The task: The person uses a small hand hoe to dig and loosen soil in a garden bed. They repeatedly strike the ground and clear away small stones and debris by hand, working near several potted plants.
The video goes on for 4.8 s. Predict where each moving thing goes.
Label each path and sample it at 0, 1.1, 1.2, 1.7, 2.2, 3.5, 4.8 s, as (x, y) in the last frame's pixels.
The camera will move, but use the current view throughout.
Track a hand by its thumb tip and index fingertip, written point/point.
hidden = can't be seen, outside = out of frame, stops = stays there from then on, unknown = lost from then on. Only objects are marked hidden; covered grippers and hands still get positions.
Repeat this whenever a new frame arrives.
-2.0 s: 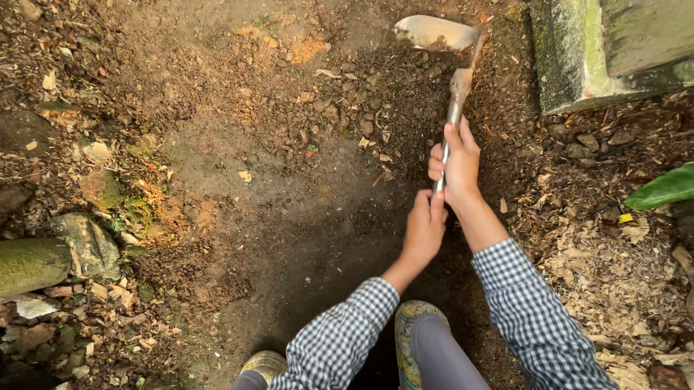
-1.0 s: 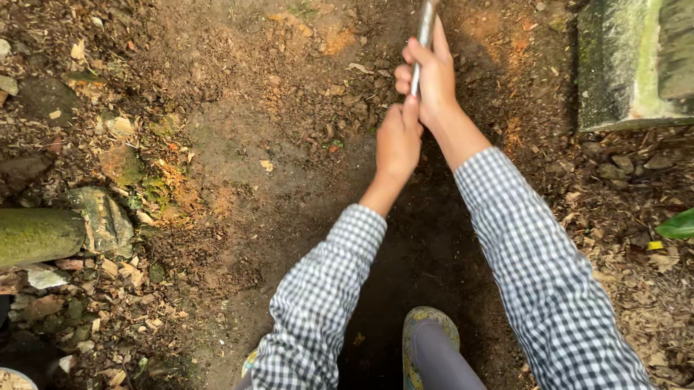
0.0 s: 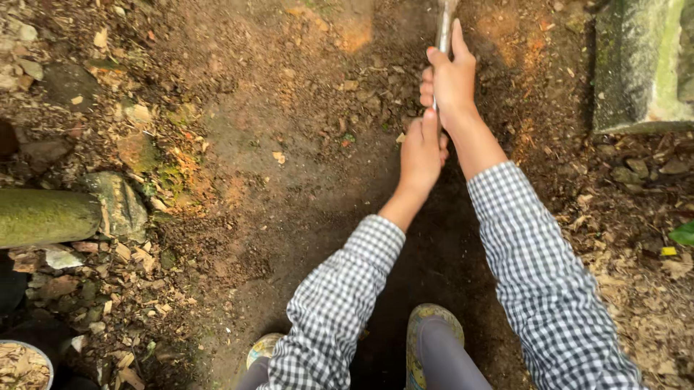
small metal hand hoe: (446, 22) outside outside (381, 5) outside (429, 63) (441, 53)
left hand: (430, 113)/(440, 133) (434, 85)/(465, 103) (436, 79)/(472, 84) (393, 79)/(430, 78) (450, 93)/(458, 115) (435, 96)/(433, 106) (437, 93)/(442, 98)
right hand: (431, 51)/(453, 19) (421, 49)/(442, 24) (420, 47)/(434, 28) (379, 44)/(399, 23) (418, 17)/(424, 34) outside/(432, 20) outside

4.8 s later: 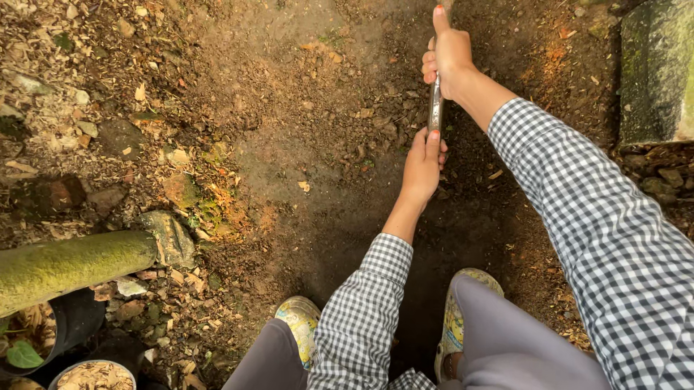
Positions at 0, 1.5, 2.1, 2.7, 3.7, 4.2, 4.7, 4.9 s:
small metal hand hoe: (437, 95) (455, 104) (460, 113) (474, 129) (479, 129) (478, 129) (479, 46) (485, 31)
left hand: (436, 133)/(442, 134) (448, 141)/(455, 136) (457, 150)/(463, 150) (475, 166)/(478, 166) (479, 168)/(482, 168) (478, 168)/(481, 168) (484, 171)/(488, 172) (477, 165)/(484, 163)
right hand: (444, 8)/(438, 46) (466, 11)/(460, 48) (473, 20)/(465, 58) (482, 41)/(476, 79) (488, 46)/(482, 82) (490, 46)/(481, 80) (474, 51)/(477, 83) (479, 40)/(473, 75)

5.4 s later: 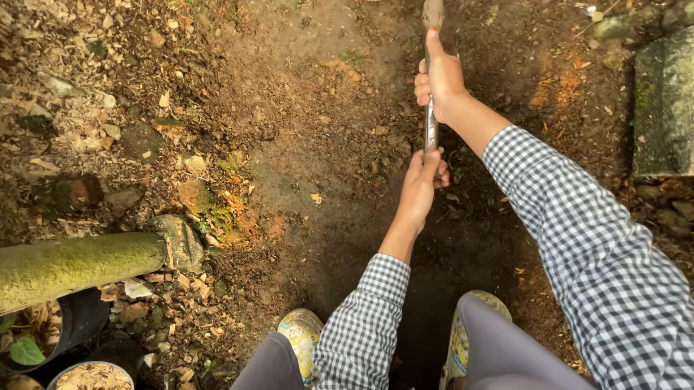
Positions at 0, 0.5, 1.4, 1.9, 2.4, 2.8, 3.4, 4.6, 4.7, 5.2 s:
small metal hand hoe: (433, 24) (429, 18) (416, 31) (421, 23) (437, 22) (436, 42) (432, 66) (429, 70) (416, 83) (409, 86)
left hand: (434, 151)/(444, 153) (423, 150)/(435, 153) (429, 156)/(442, 161) (426, 154)/(439, 156) (438, 162)/(450, 165) (452, 172)/(460, 169) (439, 169)/(455, 179) (432, 171)/(451, 182) stops
right hand: (436, 31)/(428, 69) (428, 30)/(420, 68) (414, 38)/(417, 74) (420, 32)/(419, 70) (434, 36)/(432, 75) (432, 53)/(436, 90) (424, 80)/(430, 113) (423, 82)/(425, 116) (415, 90)/(422, 122) (407, 91)/(417, 123)

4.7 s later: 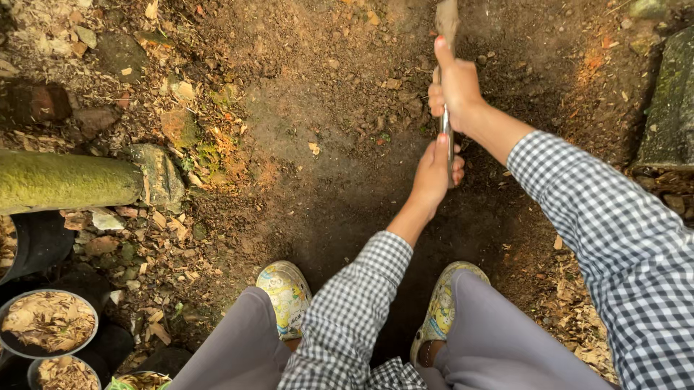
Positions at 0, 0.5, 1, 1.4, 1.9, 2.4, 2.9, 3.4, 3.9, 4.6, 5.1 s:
small metal hand hoe: (447, 30) (439, 32) (438, 32) (446, 41) (435, 20) (405, 34) (459, 58) (572, 102) (531, 78) outside (573, 84)
left hand: (444, 135)/(460, 150) (442, 135)/(459, 149) (447, 137)/(463, 152) (456, 142)/(472, 156) (461, 135)/(460, 127) (455, 130)/(450, 119) (529, 148)/(526, 141) (598, 208)/(601, 199) (541, 105)/(533, 115) (518, 93)/(516, 107) (583, 184)/(582, 198)
right hand: (445, 38)/(445, 76) (436, 38)/(439, 76) (438, 38)/(440, 78) (445, 46)/(446, 82) (431, 28)/(437, 69) (407, 33)/(420, 72) (465, 65)/(492, 102) (593, 109)/(589, 155) outside/(532, 43) (510, 4)/(506, 44) (565, 92)/(566, 130)

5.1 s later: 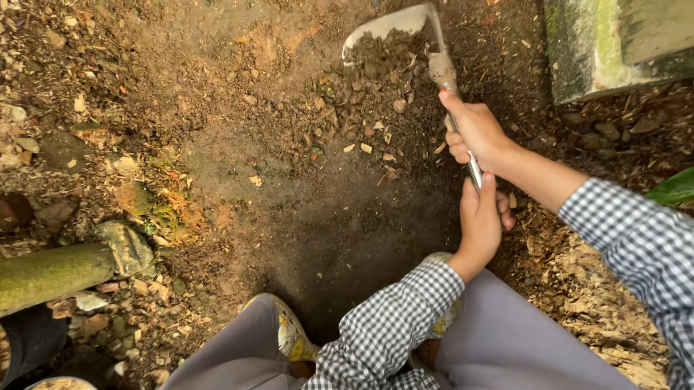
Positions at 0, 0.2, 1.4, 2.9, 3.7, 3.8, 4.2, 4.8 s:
small metal hand hoe: (446, 82) (422, 37) (410, 42) (365, 30) (368, 47) (389, 61) (410, 57) (404, 31)
left hand: (484, 169)/(491, 181) (449, 134)/(456, 151) (421, 135)/(436, 148) (395, 116)/(405, 131) (402, 129)/(414, 140) (425, 136)/(438, 148) (419, 134)/(440, 151) (416, 97)/(430, 114)
right hand: (442, 91)/(455, 123) (424, 44)/(424, 81) (404, 51)/(409, 81) (363, 40)/(373, 69) (367, 58)/(376, 79) (387, 68)/(398, 91) (405, 73)/(410, 96) (397, 33)/(402, 63)

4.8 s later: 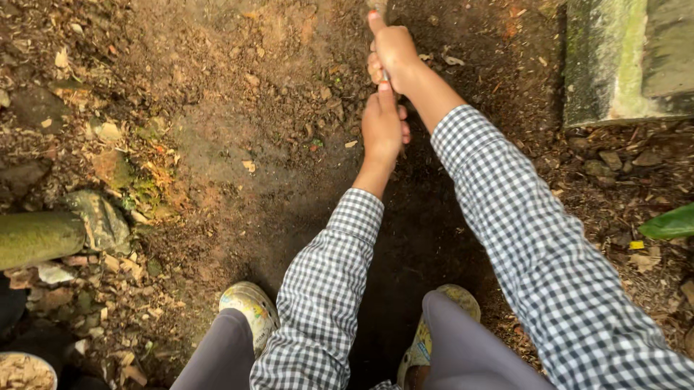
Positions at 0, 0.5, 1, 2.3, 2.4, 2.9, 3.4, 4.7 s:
small metal hand hoe: (377, 9) (425, 64) (453, 82) (416, 111) (436, 93) (398, 36) outside outside
left hand: (384, 81)/(399, 101) (470, 131)/(487, 144) (480, 167)/(501, 174) (467, 186)/(479, 189) (464, 181)/(478, 189) (405, 128)/(432, 149) (199, 45)/(235, 75) outside
right hand: (372, 11)/(376, 45) (426, 72)/(440, 99) (447, 99)/(459, 124) (420, 125)/(433, 150) (431, 114)/(440, 136) (383, 76)/(399, 72) outside outside

